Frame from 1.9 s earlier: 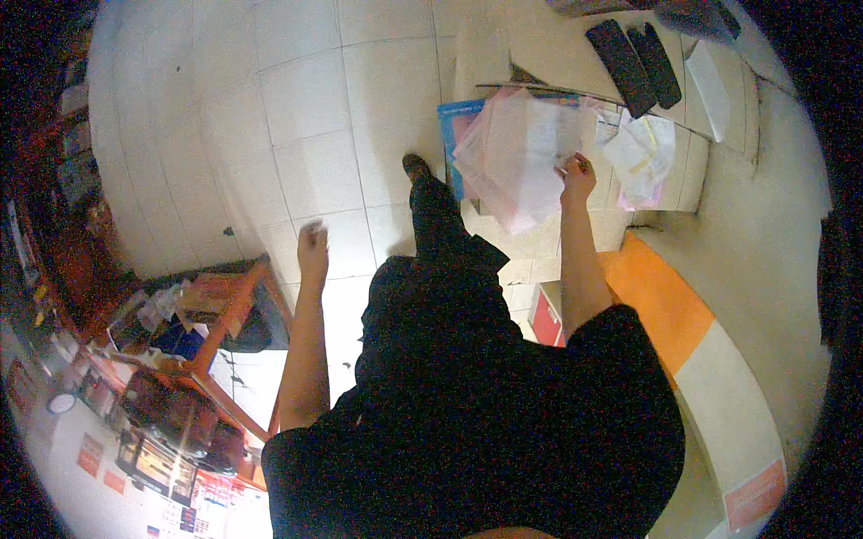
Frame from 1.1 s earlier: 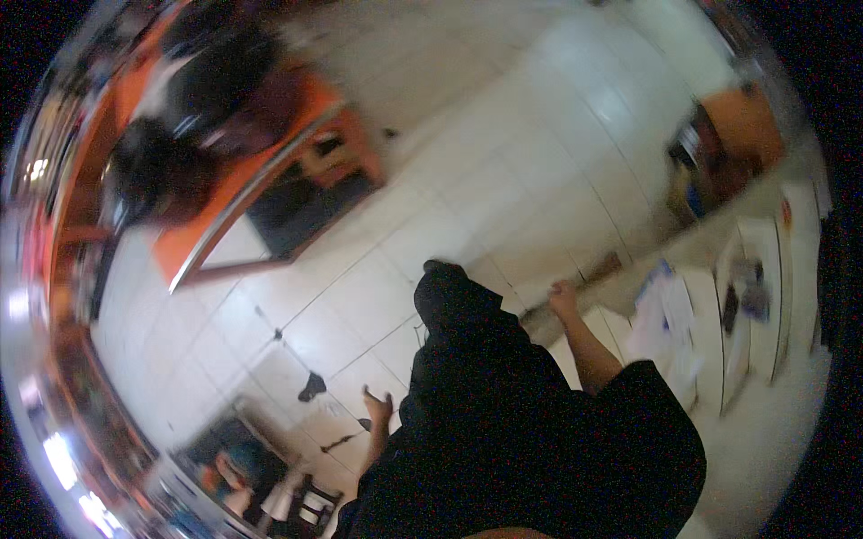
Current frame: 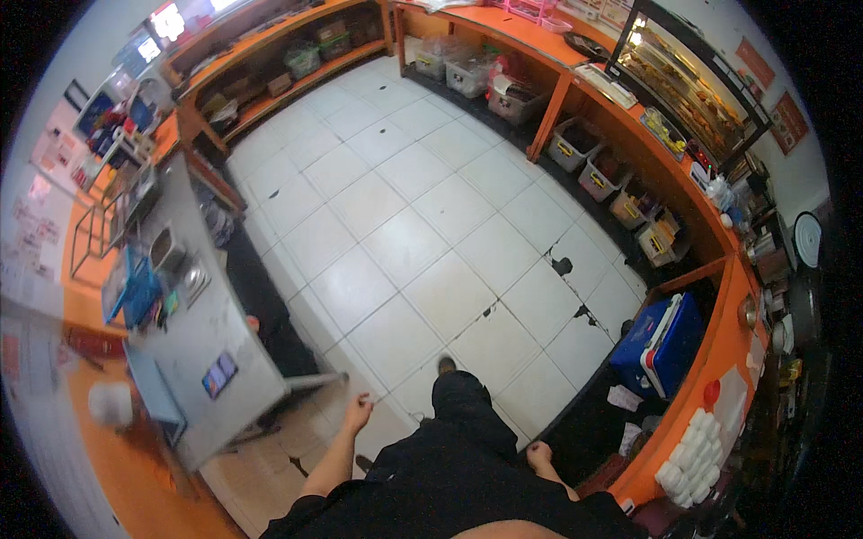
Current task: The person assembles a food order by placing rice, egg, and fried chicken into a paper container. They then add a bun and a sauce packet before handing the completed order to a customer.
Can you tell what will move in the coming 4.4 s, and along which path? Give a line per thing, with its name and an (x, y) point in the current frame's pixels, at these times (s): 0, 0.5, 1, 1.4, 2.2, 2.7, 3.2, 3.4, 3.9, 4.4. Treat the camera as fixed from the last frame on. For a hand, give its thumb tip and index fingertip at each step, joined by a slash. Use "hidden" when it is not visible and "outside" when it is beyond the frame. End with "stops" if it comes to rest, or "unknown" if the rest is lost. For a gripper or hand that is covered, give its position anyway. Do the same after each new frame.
left hand: (370, 404)/(367, 396) (325, 293)/(325, 291) (284, 136)/(283, 137) (280, 116)/(278, 119) (247, 73)/(240, 80) (268, 73)/(263, 82) (265, 65)/(261, 72) (268, 65)/(266, 70) (282, 61)/(279, 67) (269, 24)/(262, 26)
right hand: (527, 448)/(529, 450) (465, 198)/(465, 196) (415, 162)/(417, 166) (384, 84)/(386, 87) (278, 21)/(278, 19) (267, 25)/(265, 23) (282, 13)/(282, 10) (296, 5)/(298, 2) (306, 2)/(307, 1) (304, 1)/(305, 1)

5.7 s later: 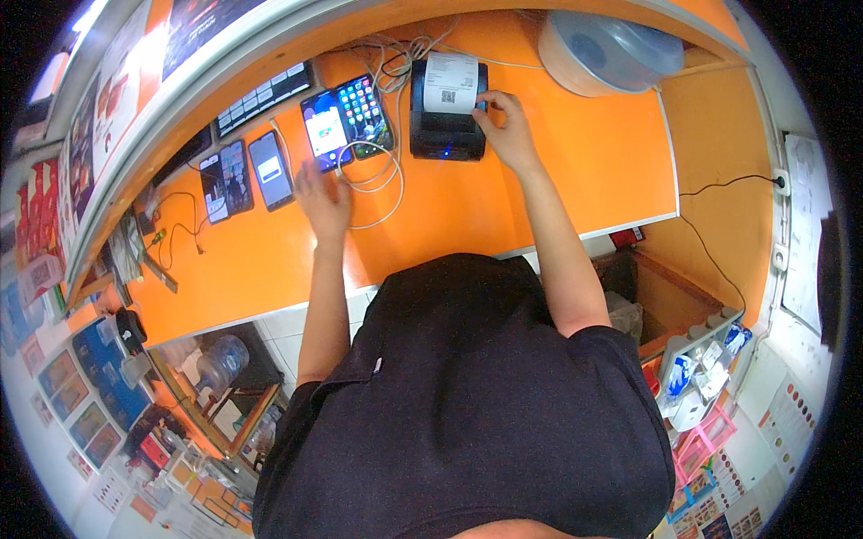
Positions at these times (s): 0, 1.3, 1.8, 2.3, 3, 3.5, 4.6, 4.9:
white printed receipt: (450, 84) (451, 81) (453, 96) (479, 161) (453, 121) (449, 139) (522, 466) (545, 493)
left hand: (339, 179)/(320, 159) (397, 165)/(388, 127) (445, 178)/(444, 132) (451, 149)/(452, 83) (438, 132)/(450, 80) (444, 123)/(467, 88) (527, 467)/(528, 463) (560, 487)/(561, 487)
right hand: (475, 113)/(479, 99) (476, 109)/(479, 97) (463, 103)/(460, 99) (501, 186)/(505, 179) (469, 169)/(485, 130) (453, 163)/(459, 134) (518, 469)/(518, 461) (530, 502)/(532, 499)

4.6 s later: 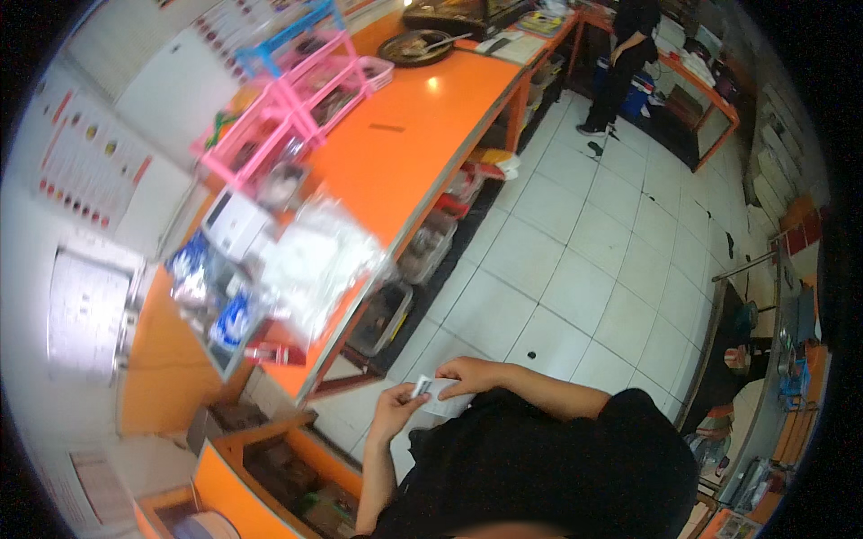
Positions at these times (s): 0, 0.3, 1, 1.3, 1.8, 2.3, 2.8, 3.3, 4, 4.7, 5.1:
white printed receipt: (437, 395) (466, 260) (486, 89) (478, 76) stops
bundle of red printed paper bags: hidden hidden hidden hidden hidden hidden hidden hidden (527, 74) (568, 53) (573, 65)
red and green paper food box: hidden hidden hidden hidden hidden hidden hidden hidden hidden (554, 68) outside
left hand: (428, 398)/(425, 394) (430, 268)/(428, 265) (458, 93)/(458, 103) (476, 68)/(476, 73) (512, 85)/(495, 64) (501, 85)/(488, 77) (507, 83)/(494, 79) (507, 82)/(497, 79) (503, 86)/(493, 79) (538, 45)/(529, 45) outside
right hand: (442, 400)/(441, 390) (505, 246)/(499, 246) (512, 80)/(505, 78) (520, 78)/(516, 77) (542, 119)/(542, 121) (502, 98)/(503, 101) (490, 94)/(491, 93) (491, 92)/(491, 91) (525, 74)/(530, 75) (581, 59)/(591, 63) (595, 68)/(603, 74)

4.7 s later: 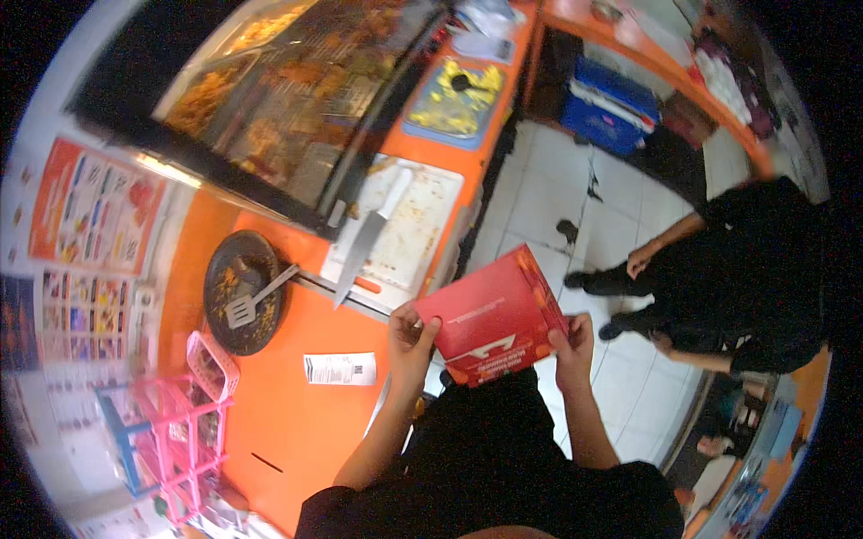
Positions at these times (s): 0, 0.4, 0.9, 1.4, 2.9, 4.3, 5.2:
bundle of red printed paper bags: (519, 313) (525, 342) (496, 374) (432, 405) (444, 408) (453, 423) (389, 441)
red and green paper food box: (485, 318) (348, 229) (366, 324) (360, 330) stops
left hand: (440, 320)/(422, 299) (283, 296)/(256, 290) (331, 333)/(297, 325) (386, 409)/(374, 361) (411, 401)/(416, 382) (403, 406)/(418, 394) (351, 436)/(368, 414)
right hand: (549, 326)/(573, 325) (575, 359)/(589, 366) (558, 390)/(570, 395) (497, 439)/(519, 390) (489, 392)/(523, 353) (494, 433)/(493, 421) (419, 441)/(422, 436)

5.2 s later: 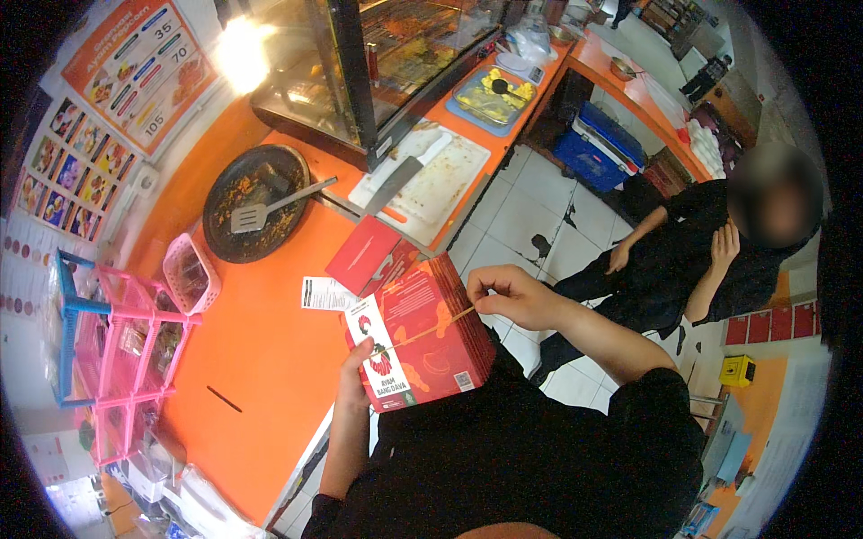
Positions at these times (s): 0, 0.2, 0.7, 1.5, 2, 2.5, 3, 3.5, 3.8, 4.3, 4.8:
bundle of red printed paper bags: (418, 337) (421, 341) (433, 353) (420, 362) (418, 360) (487, 290) (485, 208) hidden hidden hidden hidden
red and green paper food box: hidden hidden hidden hidden hidden hidden hidden hidden outside outside (513, 62)
left hand: (365, 343)/(378, 330) (383, 363)/(373, 335) (399, 342)/(367, 298) (409, 356)/(391, 319) (399, 353)/(378, 322) (392, 266)/(381, 253) (483, 205)/(475, 198) (498, 166)/(488, 163) (508, 153)/(498, 149) (502, 177)/(489, 176) (530, 145)/(509, 134)
right hand: (472, 310)/(474, 306) (465, 316)/(462, 280) (463, 332)/(460, 297) (443, 335)/(434, 302) (434, 346)/(430, 304) (519, 275)/(512, 259) (487, 198)/(501, 200) (540, 71)/(539, 74) outside outside (552, 45)/(544, 41)

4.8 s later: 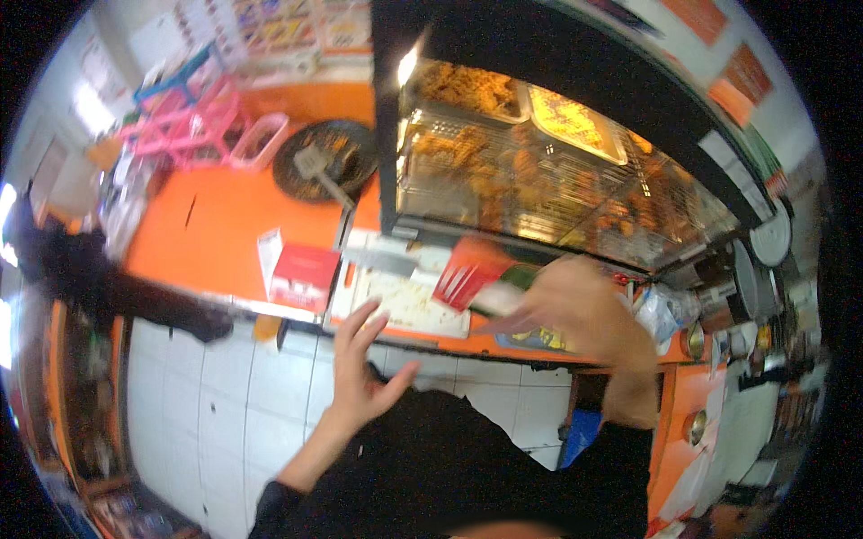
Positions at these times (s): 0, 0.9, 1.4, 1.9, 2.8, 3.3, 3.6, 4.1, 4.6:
red and green paper food box: (303, 276) (303, 276) (303, 276) (303, 276) (303, 276) (303, 276) (298, 277) (269, 261) (269, 284)
red and green paper food box: (488, 279) (304, 300) (234, 279) (248, 290) (242, 296) (197, 242) (180, 216) stops
left hand: (407, 357)/(384, 321) (304, 305)/(300, 290) (259, 286)/(237, 261) (268, 309)/(262, 281) (235, 329)/(250, 300) (206, 276)/(213, 264) (193, 245)/(193, 236) (251, 297)/(263, 277) (270, 308)/(276, 284)
right hand: (553, 311)/(549, 297) (365, 302)/(376, 268) (287, 297)/(285, 287) (291, 327)/(307, 308) (334, 332)/(340, 306) (312, 278)/(324, 266) (309, 292)/(314, 255) (277, 288)/(289, 237) (277, 282)/(294, 256)

